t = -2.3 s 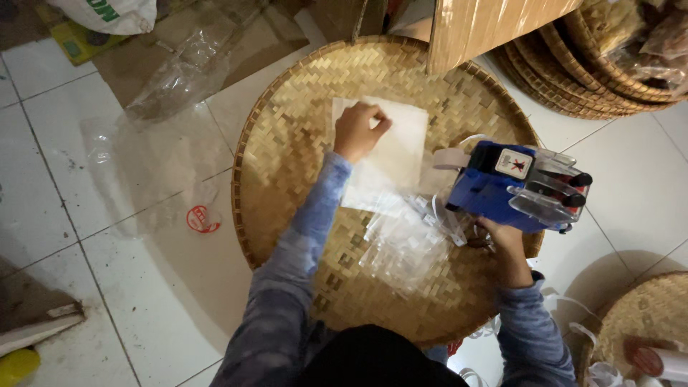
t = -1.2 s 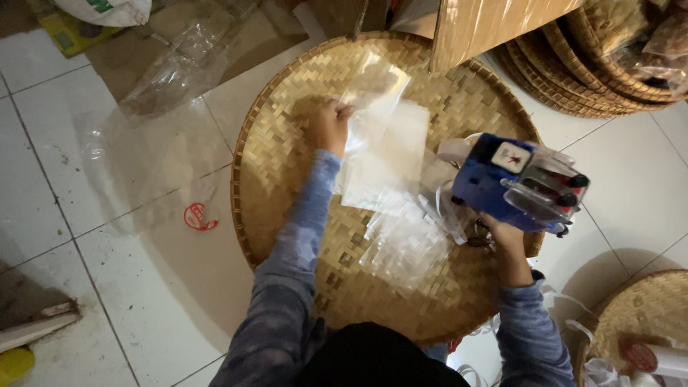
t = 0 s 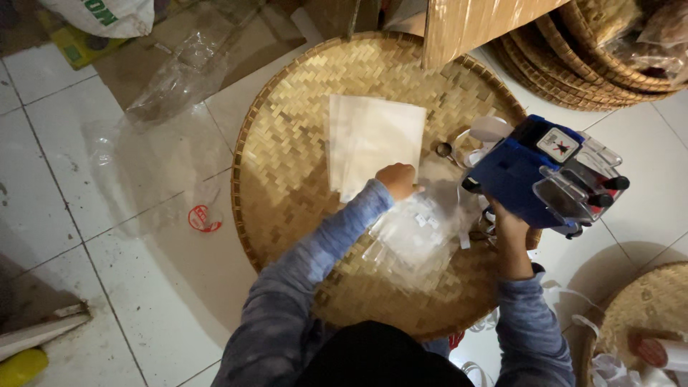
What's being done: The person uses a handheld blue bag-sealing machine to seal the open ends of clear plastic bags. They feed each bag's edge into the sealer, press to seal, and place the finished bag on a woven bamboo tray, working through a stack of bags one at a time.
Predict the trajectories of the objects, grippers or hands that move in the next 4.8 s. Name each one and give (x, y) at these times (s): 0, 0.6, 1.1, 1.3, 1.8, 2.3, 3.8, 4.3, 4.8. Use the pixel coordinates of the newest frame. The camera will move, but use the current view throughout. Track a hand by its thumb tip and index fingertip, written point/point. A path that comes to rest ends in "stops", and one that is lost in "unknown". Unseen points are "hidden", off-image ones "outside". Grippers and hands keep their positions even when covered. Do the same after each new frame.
blue handheld label gun: (541, 175) (517, 183) (522, 185) (527, 186) (535, 185) (537, 186) (516, 184) (513, 178) (517, 170)
white label backing strip: (487, 129) (455, 164) (462, 163) (465, 178) (473, 192) (475, 193) (446, 167) (441, 159) (452, 143)
left hand: (426, 189)/(409, 180) (454, 144)/(460, 143) (467, 161)/(467, 154) (471, 172)/(469, 170) (475, 172)/(475, 178) (468, 176)/(475, 180) (387, 137)/(359, 126) (365, 118)/(345, 114) (355, 100)/(339, 97)
right hand: (484, 187)/(516, 167) (470, 206)/(484, 176) (477, 207)/(485, 184) (476, 211)/(482, 186) (476, 217)/(479, 178) (477, 219)/(483, 177) (478, 208)/(486, 199) (473, 201)/(480, 188) (476, 192)/(486, 179)

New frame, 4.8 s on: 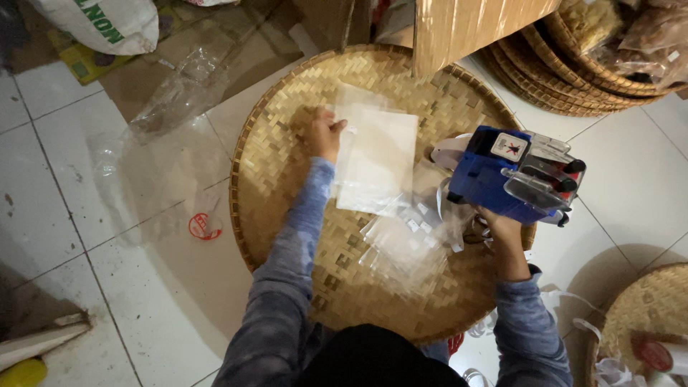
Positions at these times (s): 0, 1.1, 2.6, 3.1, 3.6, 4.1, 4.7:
blue handheld label gun: (513, 175) (543, 180) (535, 191) (543, 194) (550, 214) (554, 235) (559, 225)
clear plastic bag: (372, 145) (406, 230) stops
white label backing strip: (448, 151) (485, 142) (476, 190) (478, 195) (475, 206) (476, 221) (478, 227)
left hand: (351, 110)/(337, 107) (416, 171)/(408, 155) (469, 170)/(472, 178) (474, 177)/(473, 187) (487, 211)/(487, 205) (492, 228)/(489, 219) (496, 234)/(498, 209)
right hand: (474, 198)/(482, 185) (477, 189)/(512, 169) (473, 222)/(478, 192) (479, 225)/(489, 184) (472, 213)/(475, 195) (477, 220)/(479, 201) (487, 226)/(480, 202)

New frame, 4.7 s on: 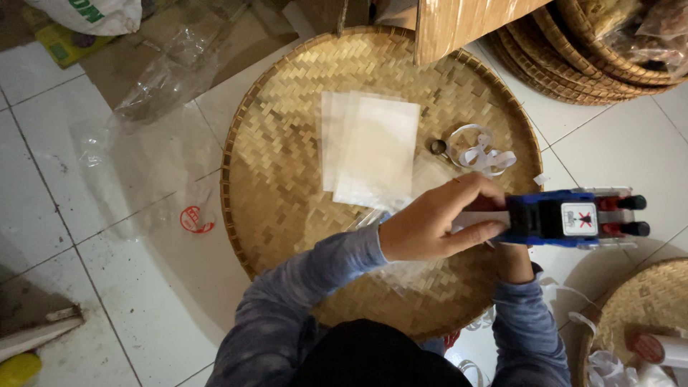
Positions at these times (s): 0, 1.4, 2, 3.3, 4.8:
blue handheld label gun: (559, 218) (575, 226) (565, 201) (532, 189) (550, 203)
white label backing strip: (478, 220) (487, 236) (514, 264) (511, 280) (446, 201)
left hand: (498, 233)/(500, 207) (514, 271)/(515, 204) (515, 310)/(524, 206) (479, 320)/(492, 208) (465, 218)/(443, 189)
right hand: (487, 218)/(480, 192) (486, 223)/(480, 205) (481, 230)/(478, 213) (474, 244)/(486, 224) (460, 206)/(460, 187)

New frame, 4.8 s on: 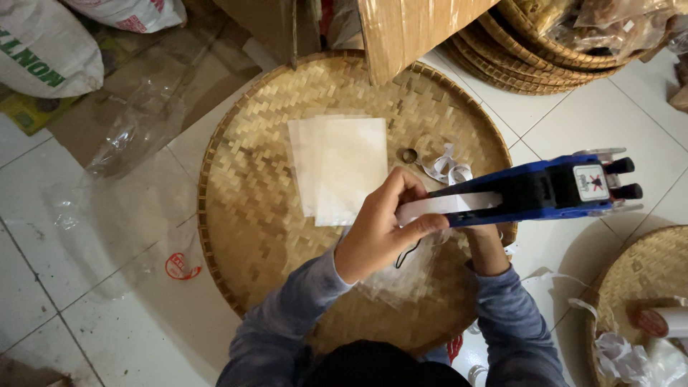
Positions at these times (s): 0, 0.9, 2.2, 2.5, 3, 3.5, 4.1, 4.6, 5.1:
blue handheld label gun: (532, 191) (531, 184) (499, 179) (506, 148) (475, 151) (479, 155) (484, 156) (489, 154) (475, 160)
white label backing strip: (430, 206) (441, 196) (429, 181) (436, 139) (410, 164) (414, 175) (424, 172) (415, 159) (410, 166)
left hand: (446, 224)/(421, 198) (425, 196)/(430, 198) (421, 177)/(433, 175) (363, 113)/(368, 111) (406, 138)/(408, 138) (426, 151)/(425, 158) (426, 152)/(426, 161) (403, 137)/(411, 141) (408, 148)/(406, 151)
right hand: (447, 208)/(444, 189) (447, 211)/(442, 183) (441, 202)/(451, 170) (449, 184)/(454, 171) (442, 191)/(455, 158) (434, 200)/(436, 162) (435, 205)/(439, 161) (445, 195)/(450, 162) (441, 195)/(448, 160)

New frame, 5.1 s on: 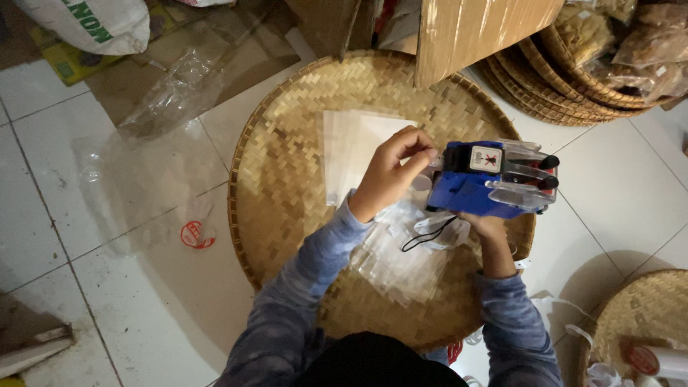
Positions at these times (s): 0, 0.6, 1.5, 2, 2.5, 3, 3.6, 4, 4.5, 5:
blue handheld label gun: (490, 178) (519, 170) (528, 150) (507, 151) (519, 152) (548, 153) (572, 157) (553, 150) (545, 153) (521, 155)
white label backing strip: (426, 175) (451, 151) (470, 133) (455, 130) (451, 147) (460, 177) (442, 187) (389, 163) (410, 176) (426, 187)
left hand: (433, 155)/(431, 157) (372, 147)/(358, 146) (466, 198)/(461, 155) (453, 185)/(436, 141) (436, 169)/(431, 159) (444, 193)/(444, 197) (420, 202)/(425, 209) (394, 168)/(392, 165) (421, 180)/(423, 163) (428, 187)/(428, 186)
right hand: (452, 208)/(464, 175) (464, 196)/(482, 173) (473, 194)/(466, 176) (463, 203)/(454, 189) (468, 200)/(466, 181) (486, 194)/(479, 178) (500, 189)/(490, 175) (490, 189)/(483, 177) (481, 193)/(474, 180) (467, 191)/(462, 182)

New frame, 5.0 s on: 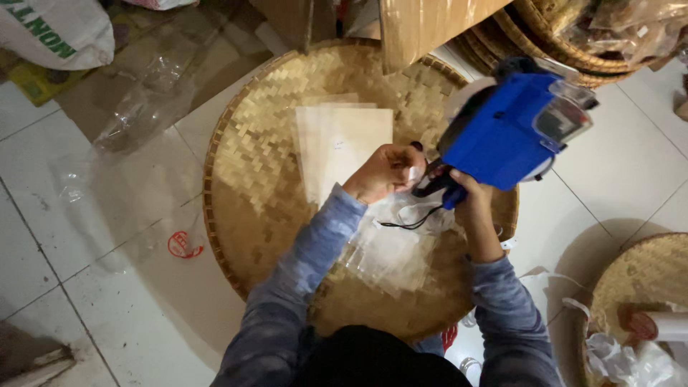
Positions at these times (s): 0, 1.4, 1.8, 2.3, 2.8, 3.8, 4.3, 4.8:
blue handheld label gun: (507, 131) (443, 127) (471, 129) (456, 135) (448, 135) (466, 140) (486, 164) (412, 201)
white label backing strip: (412, 174) (503, 172) hidden hidden hidden hidden hidden (468, 171)
left hand: (413, 174)/(414, 172) (519, 156)/(500, 142) (467, 231)/(474, 216) (405, 179)/(414, 129) (402, 176)/(400, 136) (371, 130)/(383, 125) (408, 172)/(409, 142) (400, 192)/(399, 160)
right hand: (456, 173)/(451, 164) (407, 168)/(400, 168) (438, 197)/(431, 183) (426, 186)/(414, 181) (418, 187)/(412, 181) (430, 185)/(426, 176) (424, 192)/(430, 172) (378, 265)/(372, 226)

